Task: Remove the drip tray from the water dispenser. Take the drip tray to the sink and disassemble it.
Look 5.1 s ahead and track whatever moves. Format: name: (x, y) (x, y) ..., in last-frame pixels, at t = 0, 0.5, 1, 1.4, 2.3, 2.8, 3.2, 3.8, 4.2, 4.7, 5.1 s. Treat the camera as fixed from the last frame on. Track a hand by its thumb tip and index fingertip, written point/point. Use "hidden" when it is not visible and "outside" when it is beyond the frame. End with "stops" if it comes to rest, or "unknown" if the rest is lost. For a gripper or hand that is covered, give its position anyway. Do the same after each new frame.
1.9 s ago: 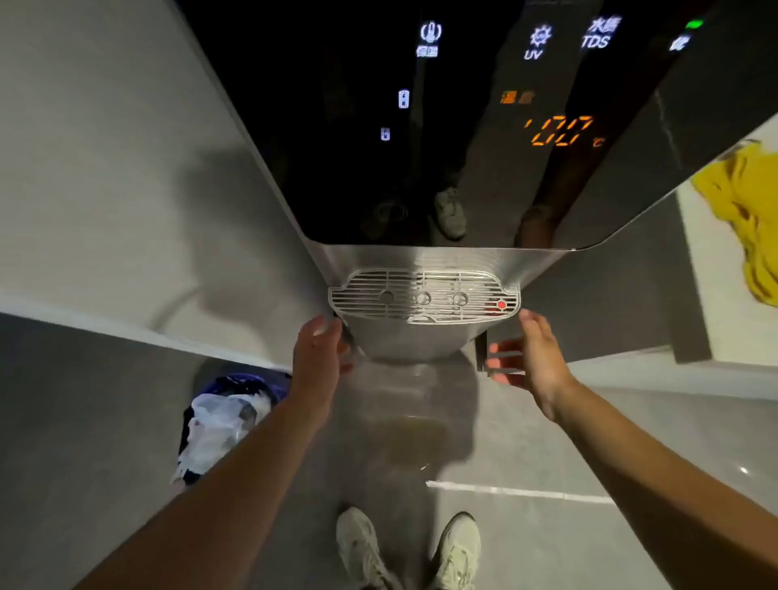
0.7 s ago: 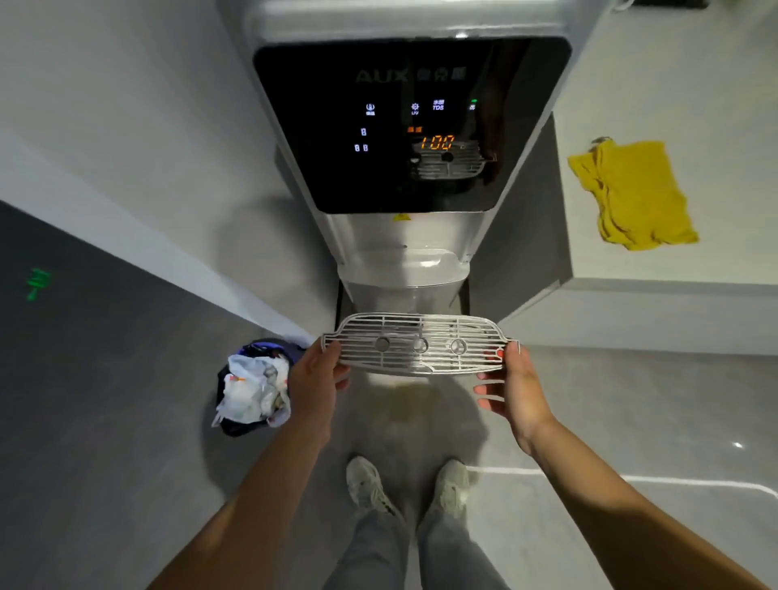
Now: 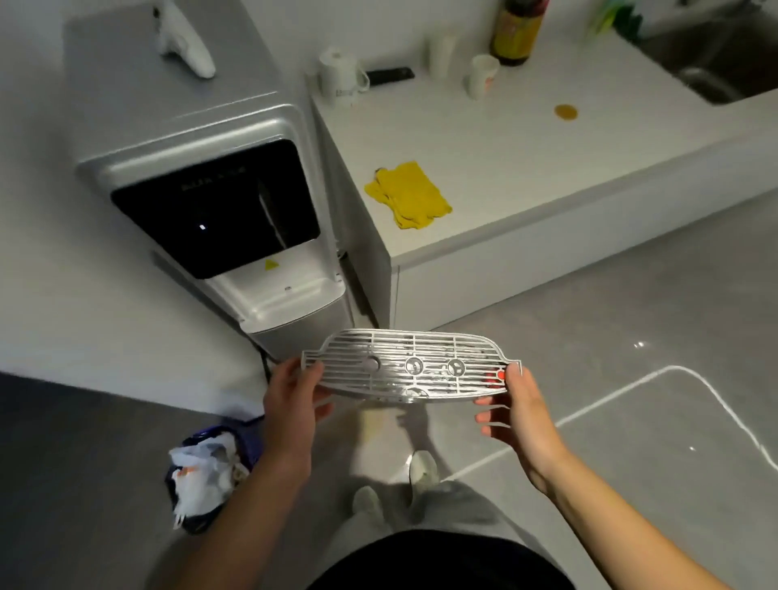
gray drip tray base: (412, 372) (598, 392) outside outside outside outside outside outside (768, 21) stops
slotted drip tray grid: (413, 365) (594, 383) outside outside outside outside outside outside (764, 22) (757, 32) (762, 28)
left hand: (314, 366)/(313, 359) (507, 344)/(504, 341) (691, 295)/(694, 297) outside/(773, 240) outside outside outside (771, 9)/(774, 11) (735, 17)/(732, 27) (732, 21)/(730, 31) (735, 24)/(734, 33)
right hand: (511, 365)/(486, 375) (721, 432)/(677, 431) outside outside outside outside outside outside outside outside outside

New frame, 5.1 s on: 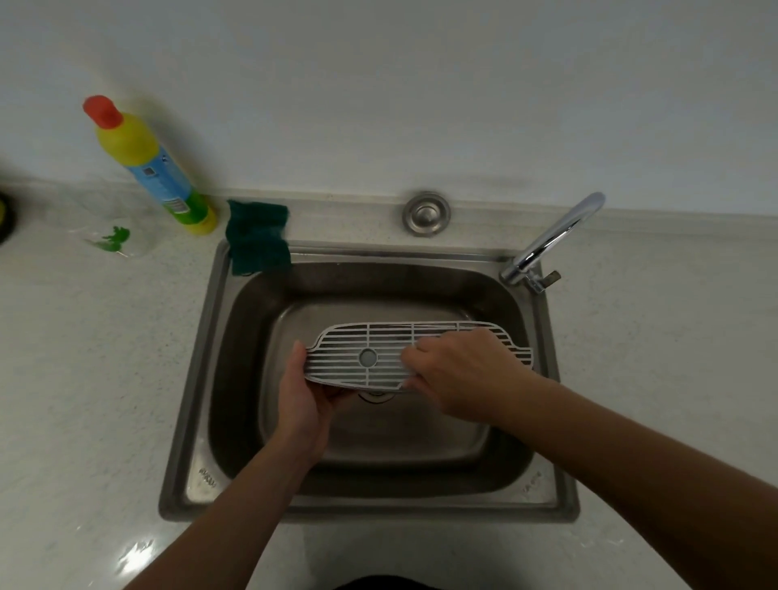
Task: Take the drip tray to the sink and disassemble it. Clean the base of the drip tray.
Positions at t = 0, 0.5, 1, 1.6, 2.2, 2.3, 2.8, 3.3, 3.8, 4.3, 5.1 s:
gray drip tray base: (399, 361) (390, 369) (386, 388) (390, 387) (366, 359) (371, 357) (393, 379) (365, 336) (403, 318) (421, 311) (444, 322)
slotted drip tray grid: (411, 356) (534, 348) (588, 395) (611, 419) (601, 401) stops
left hand: (303, 347)/(340, 347) (286, 358)/(313, 355) (287, 379)/(307, 378) (291, 369)/(304, 364) (295, 325)/(295, 318) (316, 327)/(304, 320) (400, 416)/(381, 338) (252, 329)/(261, 318) (299, 308)/(314, 310) (318, 295)/(339, 299) (337, 311)/(361, 316)
right hand: (399, 379)/(403, 357) (530, 376)/(536, 372) (567, 399)/(579, 407) (553, 403)/(567, 403) (519, 437)/(522, 443) (517, 438)/(519, 446) (505, 435)/(507, 442) (519, 366)/(517, 353) (549, 276)/(546, 269) (530, 293)/(532, 295) (544, 312)/(536, 312)

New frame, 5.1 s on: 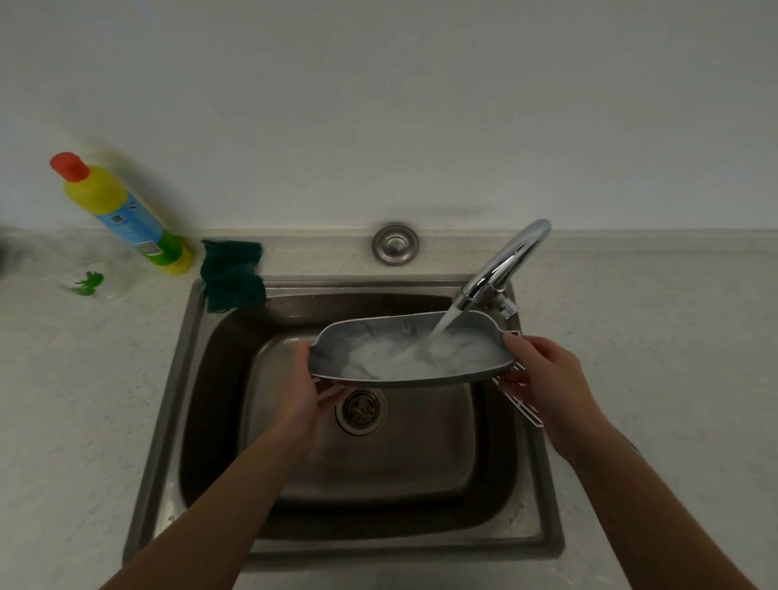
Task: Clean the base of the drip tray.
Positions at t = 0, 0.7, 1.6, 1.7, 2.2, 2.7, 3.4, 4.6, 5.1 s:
gray drip tray base: (411, 350) (382, 338) (393, 358) (394, 360) (391, 359) (398, 350) (404, 355) (327, 348) (341, 350)
left hand: (304, 344)/(330, 348) (283, 335)/(277, 313) (295, 375)/(313, 373) (300, 376)/(315, 362) (305, 380)/(298, 351) (302, 366)/(304, 345) (304, 378)/(316, 355) (311, 373)/(288, 305) (347, 393)/(349, 327)
right hand: (506, 336)/(501, 336) (475, 342)/(467, 333) (489, 340)/(487, 330) (487, 346)/(488, 330) (480, 337)/(484, 329) (496, 347)/(493, 338) (515, 344)/(500, 321) (465, 345)/(461, 320) (489, 313)/(480, 311)

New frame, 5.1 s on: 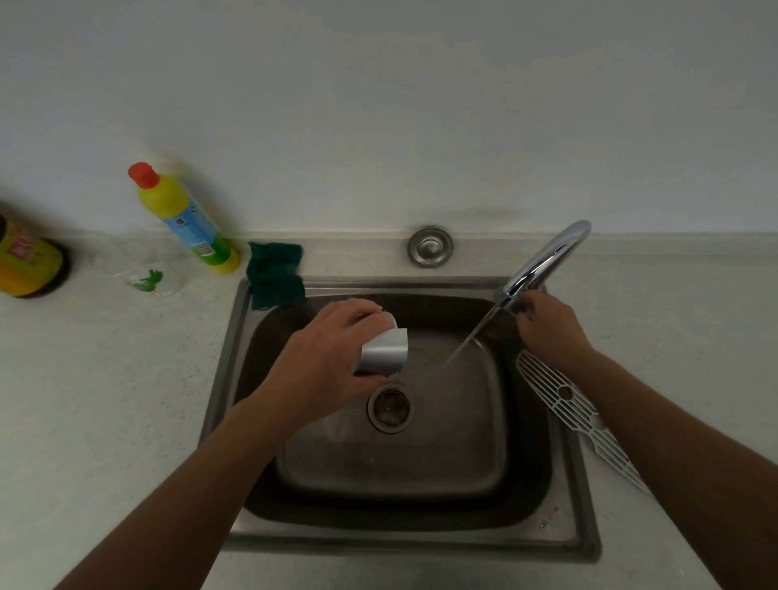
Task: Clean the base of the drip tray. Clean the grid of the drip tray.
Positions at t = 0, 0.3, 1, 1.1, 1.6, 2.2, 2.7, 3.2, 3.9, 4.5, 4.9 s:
gray drip tray base: (379, 347) (377, 355) (335, 376) (311, 369) (193, 354) (171, 355) (162, 361) stops
slotted drip tray grid: (585, 420) (585, 420) (575, 424) (535, 422) (378, 417) (362, 420) (382, 412) (442, 356) (440, 343) (478, 351) (463, 356)
chrome faucet handle: (526, 304) (533, 308) (553, 304) (553, 304) (553, 304) (553, 304) (553, 304) (553, 304) (542, 304) stops
left hand: (388, 386)/(390, 323) (387, 395)/(386, 332) (320, 412)/(278, 377) (291, 414)/(239, 395) (161, 419)/(114, 417) (152, 427)/(80, 428) (304, 384)/(316, 379) (359, 344)/(371, 339) (357, 335)/(370, 328) (385, 330)/(402, 352) (366, 349)/(385, 346)
right hand: (524, 315)/(515, 313) (521, 317)/(519, 311) (507, 344)/(509, 338) (510, 325)/(513, 320) (465, 415)/(451, 405) (448, 425)/(433, 412) (492, 406)/(477, 392) (561, 303)/(567, 290) (550, 311)/(544, 322) (579, 341)/(559, 348) (561, 349)/(542, 356)

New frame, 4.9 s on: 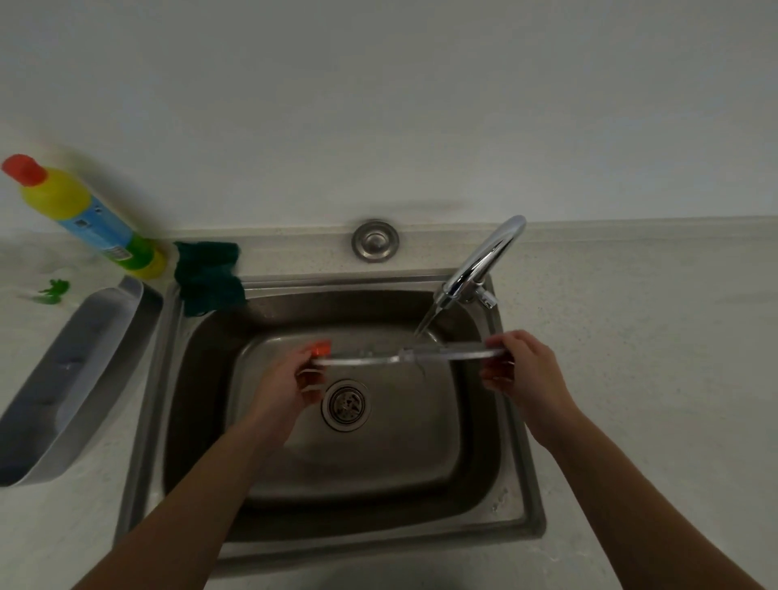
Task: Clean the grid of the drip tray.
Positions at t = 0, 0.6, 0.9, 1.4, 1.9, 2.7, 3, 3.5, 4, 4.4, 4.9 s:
slotted drip tray grid: (408, 355) (350, 356) (369, 349) (453, 344) (399, 346) (349, 340) (352, 334) (374, 372) (380, 353) (360, 342) (341, 373)
left hand: (310, 353)/(331, 348) (267, 390)/(278, 382) (277, 382)/(295, 381) (357, 317)/(362, 303) (292, 350)/(300, 340) (277, 335)/(274, 313) (343, 349)/(343, 326) (360, 352)/(375, 340) (302, 361)/(313, 356) (278, 361)/(295, 364) (268, 372)/(279, 374)
right hand: (503, 339)/(485, 348) (447, 331)/(437, 331) (464, 323)/(452, 323) (559, 365)/(558, 345) (498, 334)/(493, 330) (444, 370)/(441, 371) (422, 410)/(419, 402) (440, 324)/(435, 317) (463, 320)/(449, 328) (463, 325)/(452, 325) (471, 308)/(467, 300)

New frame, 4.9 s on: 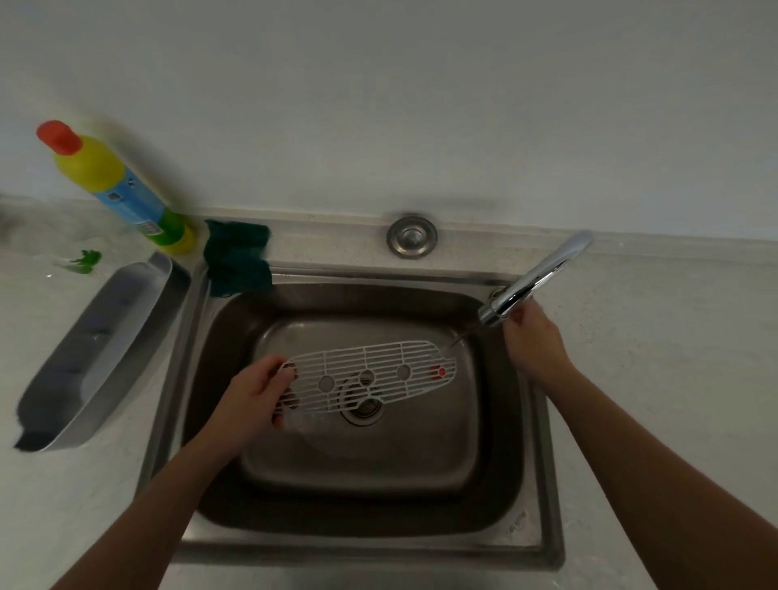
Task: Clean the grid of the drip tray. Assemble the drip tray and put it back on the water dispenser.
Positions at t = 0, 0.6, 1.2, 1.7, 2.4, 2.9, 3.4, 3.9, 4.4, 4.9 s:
gray drip tray base: (102, 354) (102, 354) (102, 354) (102, 354) (94, 372) (40, 511) (48, 517) (67, 509) (62, 514) outside
slotted drip tray grid: (366, 377) (344, 410) (287, 457) (187, 479) (195, 437) (50, 514) (37, 516) (32, 518) (49, 513) outside
chrome faucet handle: (521, 309) (539, 310) (539, 310) (539, 310) (539, 310) hidden hidden hidden hidden hidden
left hand: (291, 369)/(302, 372) (263, 409)/(270, 420) (208, 451)/(215, 459) (70, 472)/(96, 483) (54, 454)/(34, 397) outside outside outside outside outside
right hand: (509, 320)/(506, 311) (480, 406)/(479, 392) (418, 456)/(423, 414) (226, 519)/(257, 413) (209, 492)/(249, 403) (79, 548)/(98, 451) (52, 551)/(80, 451) (110, 457)/(156, 408) (134, 469)/(161, 469) (86, 556)/(95, 560)

